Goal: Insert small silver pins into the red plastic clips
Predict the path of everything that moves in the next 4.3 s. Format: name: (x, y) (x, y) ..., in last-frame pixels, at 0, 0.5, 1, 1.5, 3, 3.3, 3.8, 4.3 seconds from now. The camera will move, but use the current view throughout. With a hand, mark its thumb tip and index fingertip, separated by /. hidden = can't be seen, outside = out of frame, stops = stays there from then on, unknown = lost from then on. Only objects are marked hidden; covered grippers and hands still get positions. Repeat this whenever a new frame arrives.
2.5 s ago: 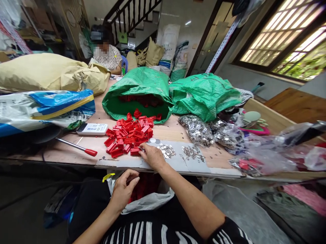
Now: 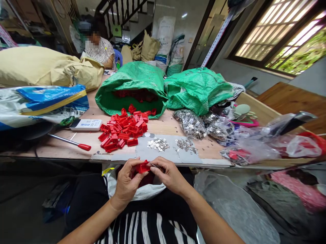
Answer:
red plastic clip: (143, 167) (145, 167) (144, 166) (145, 171) (137, 163) (136, 163) (137, 158) (140, 158)
small yellow-handled metal pick: (156, 166) (160, 165) (159, 164) (157, 164) hidden hidden (159, 148) (151, 160)
left hand: (145, 171)/(144, 163) (146, 172)/(146, 163) (145, 171)/(143, 162) (147, 174)/(148, 166) (137, 164)/(135, 156) (137, 163)/(135, 155) (137, 158)/(136, 149) (140, 158)/(140, 148)
right hand: (152, 167)/(148, 168) (152, 166)/(155, 166) (152, 165)/(153, 165) (150, 169)/(156, 167) (154, 146)/(153, 147) (155, 144)/(153, 144) (154, 150)/(153, 150) (146, 163)/(146, 165)

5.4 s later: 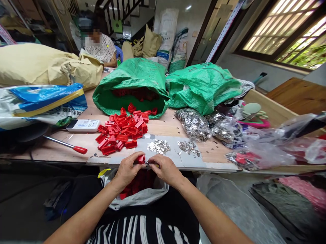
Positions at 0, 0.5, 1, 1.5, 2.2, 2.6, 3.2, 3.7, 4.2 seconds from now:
red plastic clip: (140, 159) (141, 160) (139, 161) (138, 168) (135, 169) (133, 170) hidden hidden hidden
red plastic clip: (131, 144) (131, 144) (131, 144) (131, 144) (131, 144) (131, 144) (130, 147) (135, 165) (136, 173)
left hand: (144, 164)/(146, 154) (143, 165)/(145, 156) (144, 166)/(143, 158) (135, 163)/(135, 164) (131, 163)/(136, 163) (131, 164)/(131, 167) (131, 172)/(130, 171) (141, 168)/(139, 160) (142, 166)/(140, 160)
right hand: (152, 165)/(147, 164) (151, 164)/(148, 165) (152, 163)/(147, 162) (145, 171)/(138, 161) (142, 172)/(136, 164) (141, 163)/(136, 162) (135, 145)/(133, 140) (143, 169)/(141, 170) (166, 154)/(165, 153)

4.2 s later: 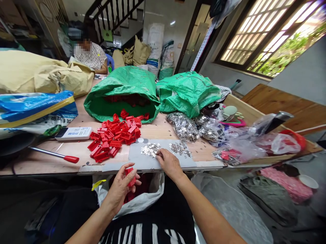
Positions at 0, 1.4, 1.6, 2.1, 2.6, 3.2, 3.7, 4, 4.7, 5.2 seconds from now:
red plastic clip: (130, 177) (133, 174) (131, 173) (131, 171) (131, 170) (133, 166) (135, 167) stops
small yellow-handled metal pick: hidden hidden hidden hidden hidden (147, 165) (148, 167) (154, 164) hidden hidden
left hand: (136, 170)/(134, 164) (137, 178)/(133, 168) (136, 177)/(131, 167) (135, 174)/(130, 163) (134, 173)/(129, 162) (134, 166)/(133, 154) (136, 168)/(136, 155) stops
right hand: (159, 157)/(158, 155) (157, 156)/(157, 156) (158, 156)/(159, 156) (158, 155)/(157, 155) (161, 154)/(159, 155) (142, 167)/(141, 169) (142, 173)/(142, 169) (149, 168)/(147, 164) (151, 166)/(148, 166) (175, 153)/(173, 154)

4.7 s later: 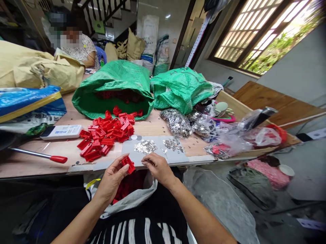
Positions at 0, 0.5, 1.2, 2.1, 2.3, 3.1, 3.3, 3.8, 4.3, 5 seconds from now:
small yellow-handled metal pick: hidden hidden hidden (141, 165) (148, 159) (158, 156) (157, 156) (154, 157) (150, 157) (150, 159)
right hand: (144, 163)/(141, 163) (168, 149)/(167, 150) (165, 146)/(165, 147) (138, 165)/(133, 165) (141, 161)/(140, 161) (152, 158)/(151, 157) (160, 153)/(158, 153) (157, 153)/(156, 154) (144, 157)/(145, 156) (140, 159)/(142, 160)

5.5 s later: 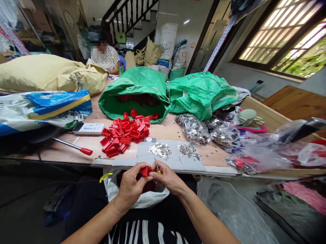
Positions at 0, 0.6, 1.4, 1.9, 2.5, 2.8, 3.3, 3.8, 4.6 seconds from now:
red plastic clip: (146, 171) (144, 174) (142, 171) (143, 168) (144, 167) (145, 169) (144, 167) stops
small yellow-handled metal pick: (157, 169) (156, 171) (166, 166) (167, 163) (169, 161) (159, 166) (160, 165) (154, 171) (153, 171)
left hand: (150, 175)/(150, 168) (146, 179)/(146, 169) (143, 174)/(140, 164) (146, 172)/(144, 163) (147, 171)/(146, 161) (148, 173)/(149, 160) (145, 169)/(144, 156) (146, 167)/(146, 156) (145, 165)/(146, 155)
right hand: (150, 173)/(154, 172) (150, 177)/(151, 172) (162, 168)/(161, 165) (172, 161)/(170, 161) (161, 161)/(164, 160) (149, 169)/(153, 165) (153, 166)/(156, 166) (151, 172)/(147, 172) (152, 172)/(149, 174)

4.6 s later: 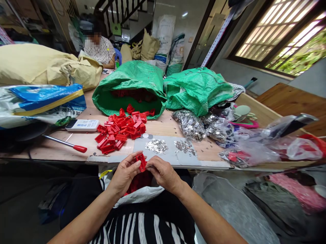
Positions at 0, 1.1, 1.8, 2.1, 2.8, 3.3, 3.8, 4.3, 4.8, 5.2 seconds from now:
red plastic clip: (141, 161) (137, 156) (138, 155) (133, 158) (132, 166) hidden hidden hidden hidden hidden
red plastic clip: hidden hidden hidden hidden hidden hidden (114, 136) (129, 166) (139, 170) (140, 166)
small yellow-handled metal pick: (150, 167) (145, 160) (149, 160) (151, 159) (141, 163) (140, 160) (138, 158) (137, 156) hidden hidden
left hand: (141, 161)/(142, 152) (139, 160)/(142, 152) (139, 160)/(142, 153) (138, 160)/(136, 153) (130, 161)/(133, 161) (129, 167)/(128, 167) (127, 166)/(127, 166) (126, 162)/(131, 160) (139, 168)/(140, 160) (141, 169)/(138, 156)
right hand: (148, 168)/(145, 170) (148, 161)/(144, 160) (145, 161)/(143, 161) (150, 162)/(145, 157) (140, 166)/(136, 162) (130, 149)/(130, 147) (115, 139)/(114, 132) (131, 161)/(128, 158) (179, 154)/(179, 152) (177, 151)/(177, 152)

